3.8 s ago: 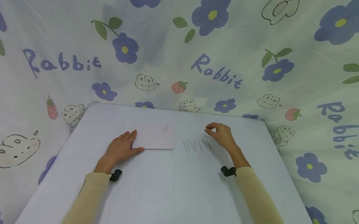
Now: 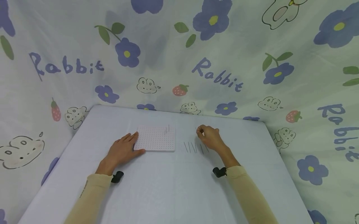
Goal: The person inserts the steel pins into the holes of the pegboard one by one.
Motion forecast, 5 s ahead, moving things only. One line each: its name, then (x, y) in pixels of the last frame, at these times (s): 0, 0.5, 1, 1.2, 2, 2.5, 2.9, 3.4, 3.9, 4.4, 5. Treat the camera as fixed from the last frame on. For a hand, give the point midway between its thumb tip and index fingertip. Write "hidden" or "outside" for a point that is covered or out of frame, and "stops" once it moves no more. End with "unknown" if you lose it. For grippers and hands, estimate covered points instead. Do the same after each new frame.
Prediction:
steel pin: (197, 133) (187, 133) (175, 133) (171, 134) (164, 136) stops
right hand: (192, 133) (181, 131) (169, 131) (165, 132) (158, 133) (157, 133) (157, 134) (157, 135) (157, 135) (182, 126) (199, 132)

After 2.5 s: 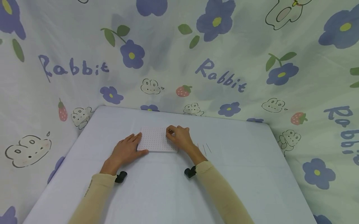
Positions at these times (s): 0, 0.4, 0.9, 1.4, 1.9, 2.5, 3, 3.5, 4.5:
right hand: (160, 134) (160, 134) (160, 136) (161, 135) (185, 127) (202, 133) (203, 143) (203, 147) (205, 148)

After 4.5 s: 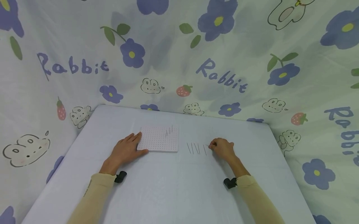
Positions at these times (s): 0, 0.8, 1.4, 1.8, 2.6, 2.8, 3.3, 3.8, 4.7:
steel pin: (209, 146) (207, 141) (196, 133) (182, 133) (170, 135) (169, 135) (165, 137) stops
right hand: (205, 148) (203, 144) (191, 134) (177, 132) (164, 133) (162, 134) (159, 134) (158, 136) (157, 138)

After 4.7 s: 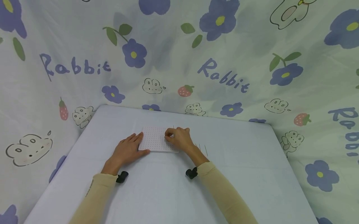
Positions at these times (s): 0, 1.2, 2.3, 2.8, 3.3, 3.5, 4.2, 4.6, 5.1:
right hand: (159, 137) (189, 133) (201, 140) (201, 146) (201, 151) (201, 151) (203, 151) (203, 151) (202, 146)

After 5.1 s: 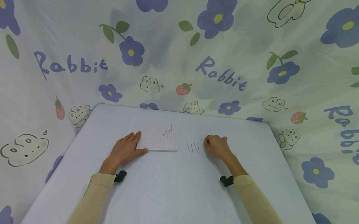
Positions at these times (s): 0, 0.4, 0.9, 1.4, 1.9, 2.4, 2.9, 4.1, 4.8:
steel pin: (204, 144) (202, 143) (195, 142) (184, 141) (172, 139) (167, 139) (163, 139) (161, 138) (160, 138)
right hand: (200, 145) (198, 143) (191, 140) (180, 138) (167, 138) (161, 138) (157, 139) (155, 138) (154, 138)

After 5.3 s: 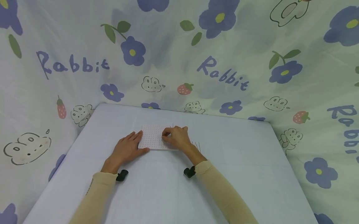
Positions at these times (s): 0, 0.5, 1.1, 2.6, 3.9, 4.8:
right hand: (156, 137) (160, 135) (170, 129) (194, 132) (195, 147) (196, 147)

